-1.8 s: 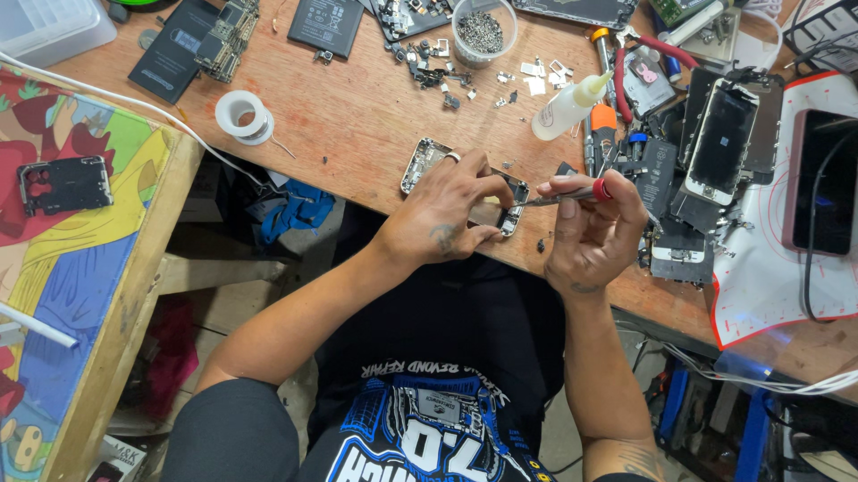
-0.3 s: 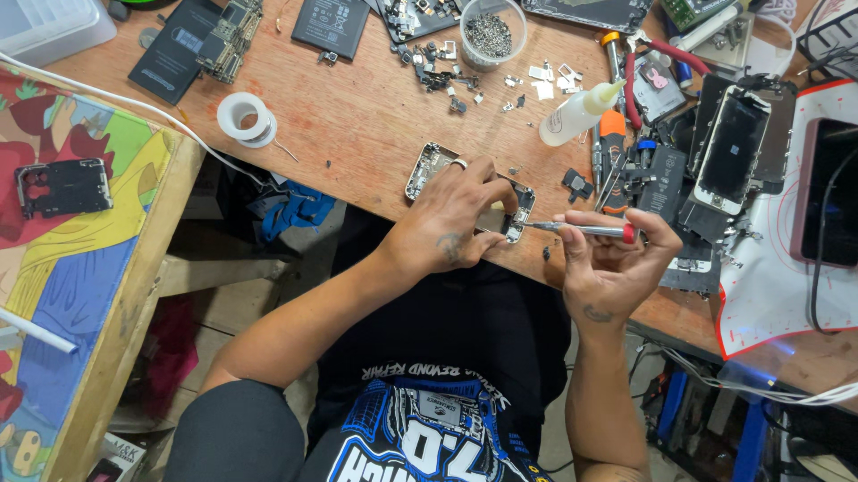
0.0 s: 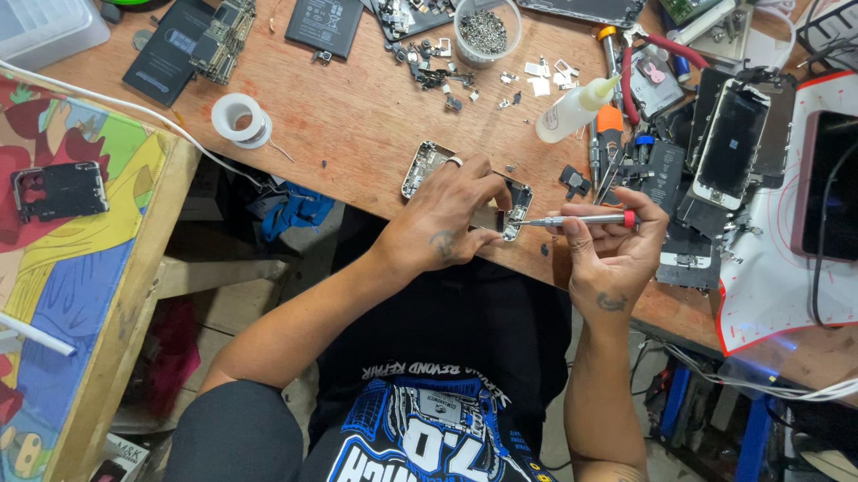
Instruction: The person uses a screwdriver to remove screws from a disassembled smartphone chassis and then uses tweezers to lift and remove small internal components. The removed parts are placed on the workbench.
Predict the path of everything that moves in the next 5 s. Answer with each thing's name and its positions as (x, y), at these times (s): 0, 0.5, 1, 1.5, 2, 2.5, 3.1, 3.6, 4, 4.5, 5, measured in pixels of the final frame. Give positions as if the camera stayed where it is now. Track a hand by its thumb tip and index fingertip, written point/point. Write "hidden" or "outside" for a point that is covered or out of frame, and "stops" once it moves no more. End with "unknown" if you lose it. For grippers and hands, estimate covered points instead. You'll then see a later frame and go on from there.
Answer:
silver precision screwdriver with red cap: (576, 221) (580, 220) (579, 220) (583, 221) (584, 221) (589, 222) (593, 224) (601, 211) (571, 195) (566, 195) (554, 200)
small flat dark metal bracket: hidden hidden hidden hidden hidden (489, 166) (554, 162) stops
left hand: (498, 248)/(499, 209) (494, 210)/(500, 210) (495, 213)/(499, 205) (496, 173)/(489, 174) (479, 178)/(480, 177) (497, 166)/(504, 168) (547, 152)/(546, 153) (509, 247)/(511, 187) (510, 245)/(513, 196) stops
right hand: (570, 216)/(618, 195) (571, 216)/(616, 193) (571, 215)/(615, 192) (576, 216)/(622, 194) (580, 216)/(625, 197) (583, 217)/(631, 197) (588, 220)/(637, 201) (588, 207)/(669, 187) (553, 196)/(615, 158) (544, 197)/(598, 157) (524, 204)/(551, 178)

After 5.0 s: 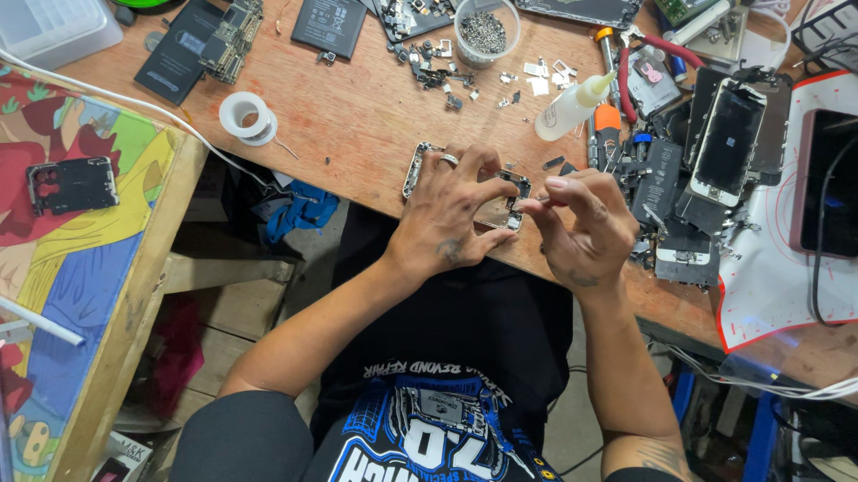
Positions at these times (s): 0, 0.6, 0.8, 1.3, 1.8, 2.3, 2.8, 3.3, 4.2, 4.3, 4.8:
silver precision screwdriver with red cap: (554, 199) (552, 194) (560, 201) (552, 203) (567, 194) (565, 191) (575, 189) (572, 188) (560, 190) stops
right hand: (525, 204)/(551, 177) (553, 203)/(575, 170) (540, 208)/(578, 177) (544, 201)/(579, 170) (563, 201)/(602, 166) (556, 198)/(600, 162) (567, 192)/(617, 162) (559, 190)/(608, 160) (553, 201)/(572, 168) (546, 205)/(573, 177) (557, 194)/(583, 169)

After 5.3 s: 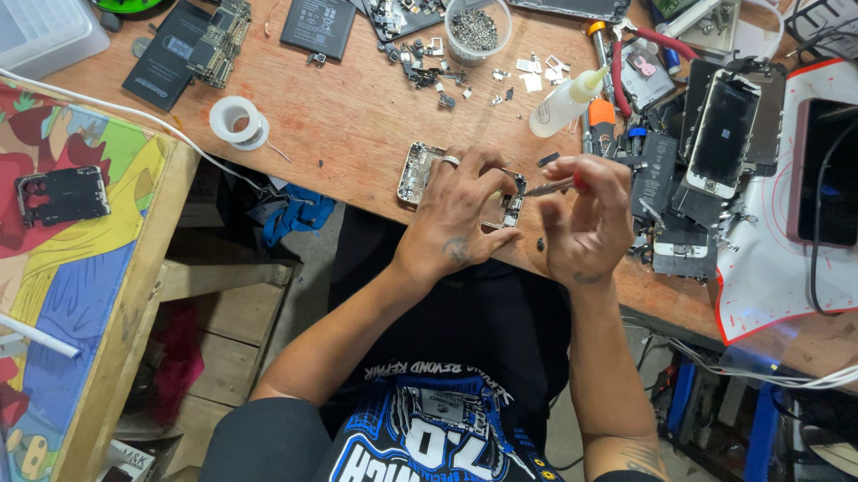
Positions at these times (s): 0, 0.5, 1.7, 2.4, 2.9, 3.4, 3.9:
right hand: (542, 200)/(579, 168) (547, 190)/(593, 159) (538, 191)/(581, 161) (531, 196)/(568, 158) (544, 185)/(580, 153) (543, 201)/(578, 159) (545, 187)/(589, 153)

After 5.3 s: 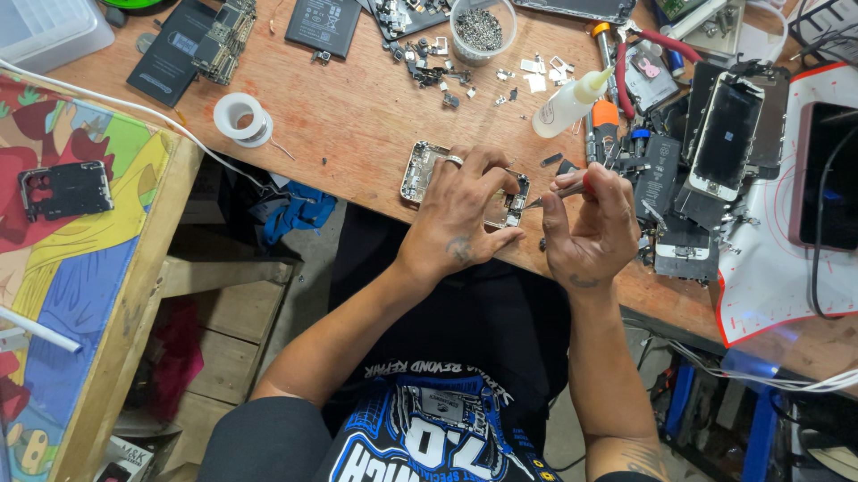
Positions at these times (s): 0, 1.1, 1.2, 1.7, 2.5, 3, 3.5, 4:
silver precision screwdriver with red cap: (564, 191) (556, 188) (553, 190) (560, 191) (563, 186) (563, 191) (564, 188) (583, 184)
right hand: (544, 198)/(594, 165) (534, 194)/(574, 158) (535, 198)/(568, 161) (560, 202)/(586, 168) (547, 203)/(597, 157) (537, 202)/(591, 162) (544, 193)/(607, 152) (565, 187)/(634, 156)

